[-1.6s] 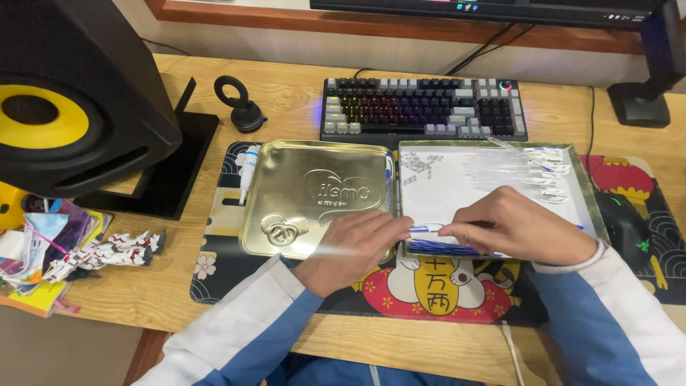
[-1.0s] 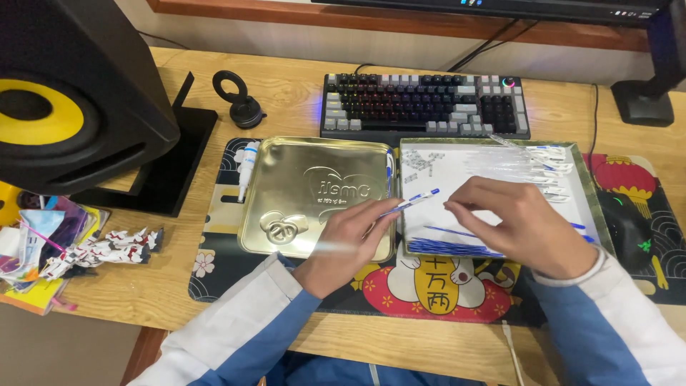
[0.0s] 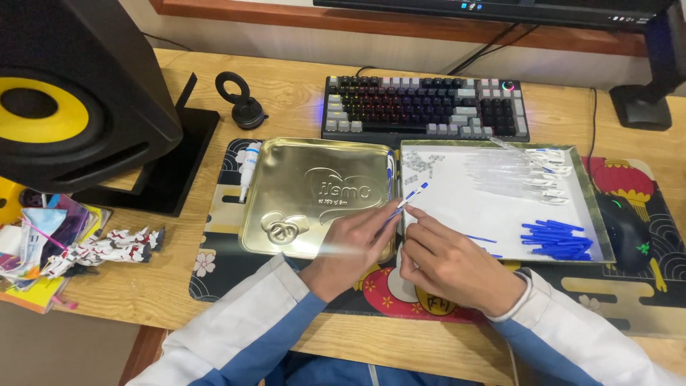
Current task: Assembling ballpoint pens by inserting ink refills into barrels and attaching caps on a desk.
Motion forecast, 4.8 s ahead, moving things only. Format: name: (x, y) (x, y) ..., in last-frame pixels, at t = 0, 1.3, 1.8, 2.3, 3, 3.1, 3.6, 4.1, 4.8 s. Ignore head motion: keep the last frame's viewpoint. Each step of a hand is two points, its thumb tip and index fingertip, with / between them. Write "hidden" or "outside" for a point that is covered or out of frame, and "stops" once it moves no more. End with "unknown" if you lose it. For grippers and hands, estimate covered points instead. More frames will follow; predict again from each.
clear pen barrel with white clip: (394, 212) (396, 219) (397, 221) (397, 219) (397, 210) (393, 206) (399, 209) (411, 226) (408, 219)
blue pen plunger: (417, 191) (422, 207) (422, 207) (423, 207) (423, 195) (422, 190) (422, 192) (436, 219) (543, 231)
left hand: (401, 220)/(405, 203) (397, 225)/(407, 211) (400, 225)/(414, 209) (400, 225)/(411, 209) (396, 217)/(409, 199) (394, 212)/(408, 194) (400, 218)/(410, 201) (407, 240)/(421, 219) (394, 231)/(411, 210)
right hand: (400, 258)/(409, 255) (401, 263)/(416, 272) (405, 247)/(434, 271) (402, 255)/(425, 276) (439, 222)/(455, 251) (436, 228)/(452, 257) (408, 248)/(435, 270) (447, 232)/(441, 220) (577, 248)/(568, 233)

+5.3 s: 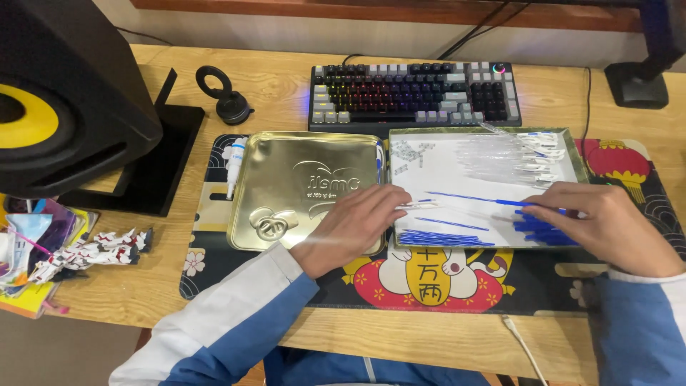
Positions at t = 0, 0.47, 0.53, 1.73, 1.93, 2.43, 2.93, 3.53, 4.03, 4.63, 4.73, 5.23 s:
clear pen barrel with white clip: (405, 206) (427, 221) (427, 222) (392, 169) (391, 168) (393, 171) (393, 177) (421, 166) (530, 125) (522, 150) (522, 151) hidden
blue pen plunger: (516, 203) (518, 201) (533, 201) hidden hidden hidden hidden hidden hidden hidden hidden hidden
left hand: (402, 219)/(408, 202) (425, 225)/(427, 221) (422, 228)/(427, 222) (387, 180)/(394, 165) (384, 179)/(397, 165) (384, 181)/(397, 166) (378, 182)/(392, 173) (379, 166)/(406, 161) (366, 168)/(394, 155) (358, 177)/(388, 157) (356, 177)/(389, 157) (372, 180)/(388, 160)
right hand: (532, 217)/(528, 210) (536, 214)/(532, 207) (550, 214)/(545, 204) (445, 232)/(438, 225) (417, 223)/(409, 217) (422, 205)/(409, 191) (422, 185)/(412, 166) (432, 180)/(428, 169) (567, 137)/(572, 134) (553, 157)/(557, 153) (554, 159)/(560, 154) (518, 166)/(523, 136)

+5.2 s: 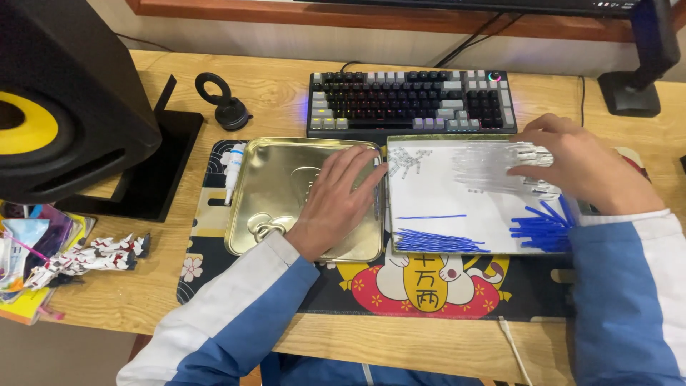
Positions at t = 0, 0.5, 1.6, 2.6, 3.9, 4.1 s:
right hand: (512, 172)/(516, 143) (505, 187)/(505, 179) (465, 209)/(466, 206) (445, 197)/(442, 192) (509, 192)/(506, 164) (511, 204)/(508, 162)

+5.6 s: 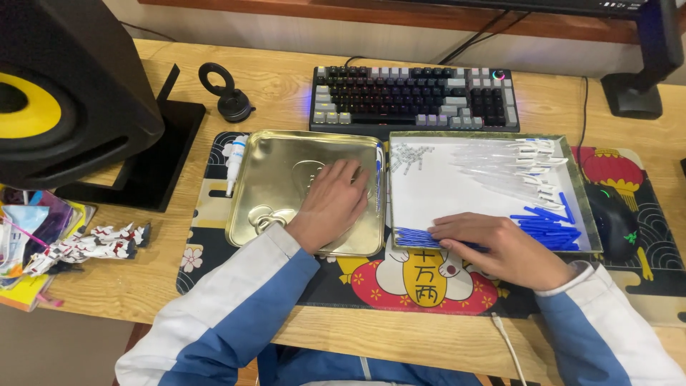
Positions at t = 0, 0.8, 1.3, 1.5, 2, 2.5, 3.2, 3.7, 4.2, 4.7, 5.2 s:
clear pen barrel with white clip: (379, 175) (379, 175) (379, 175) (379, 175) (377, 171) (358, 174) (342, 184) (381, 185) (385, 192) stops
blue pen plunger: hidden hidden hidden hidden (377, 155) (374, 163) (352, 170) (400, 170) stops
left hand: (363, 191)/(363, 179) (369, 196)/(368, 174) (377, 203)/(377, 177) (379, 203)/(377, 176) (378, 198)/(378, 176) (359, 190)/(357, 183) (345, 195)/(336, 185) (381, 198)/(383, 181) (388, 199)/(397, 178) stops
right hand: (446, 249)/(429, 236) (440, 246)/(434, 241) (440, 244)/(433, 239) (441, 245)/(434, 240) (442, 246)/(433, 240) (442, 244)/(434, 236) (441, 241)/(433, 237) (402, 240)/(399, 235) (389, 234)/(390, 230) (383, 233)/(389, 233) (390, 242)/(399, 242)

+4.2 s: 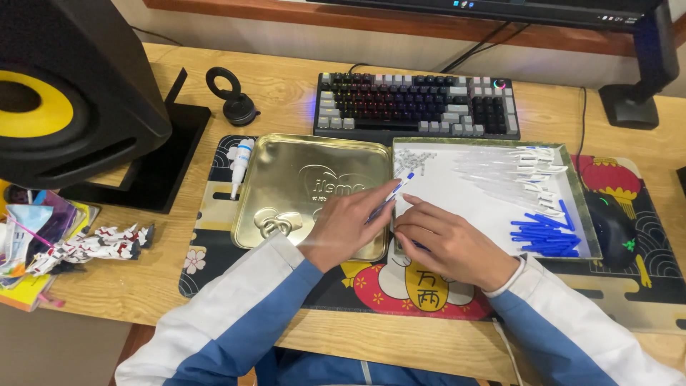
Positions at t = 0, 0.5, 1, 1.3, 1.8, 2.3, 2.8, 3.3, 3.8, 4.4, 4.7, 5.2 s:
blue pen plunger: (405, 180) (405, 180) (405, 181) (408, 183) (417, 192) (426, 208) (486, 178) (542, 218) hidden hidden hidden hidden
left hand: (390, 205)/(400, 184) (389, 208)/(402, 185) (388, 206)/(400, 183) (388, 208)/(402, 187) (394, 217)/(406, 199) (378, 213)/(410, 200) (379, 202)/(392, 189) (383, 204)/(390, 194) (385, 206)/(393, 195) (385, 207)/(391, 194) (381, 203)/(388, 193) (379, 199)/(386, 190)
right hand: (392, 240)/(393, 236) (386, 239)/(391, 239) (392, 248)/(401, 248) (394, 249)/(402, 245) (408, 224)/(418, 243) (430, 206)/(426, 215) (501, 196)/(497, 185) (556, 230)/(544, 220) (591, 213)/(596, 214) (557, 219)/(572, 219) (551, 211)/(574, 211) (564, 230)/(561, 231)

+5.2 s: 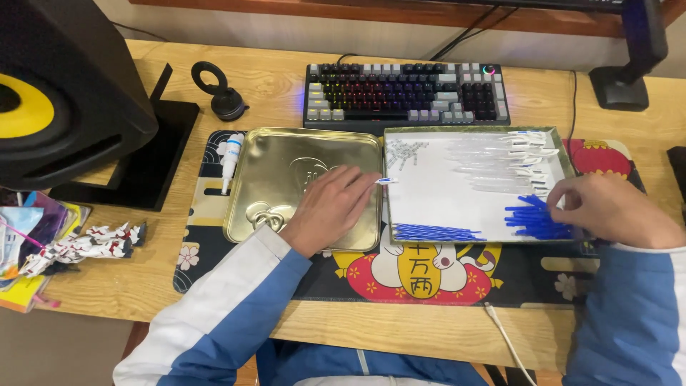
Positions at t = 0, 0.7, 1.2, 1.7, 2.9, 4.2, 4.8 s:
clear pen barrel with white clip: (376, 181) (376, 185) (370, 182) (357, 177) (357, 178) (371, 173) (360, 167)
left hand: (368, 189)/(375, 180) (372, 192)/(377, 182) (368, 189)/(373, 179) (352, 184)/(354, 186) (353, 185)/(350, 192) (363, 180)/(380, 176) (347, 179)/(367, 165)
right hand: (555, 213)/(552, 215) (529, 209)/(525, 204) (566, 173)/(585, 200) (583, 164)/(594, 174) (594, 192)/(629, 153) (432, 205)/(427, 199) (415, 167)/(406, 137)

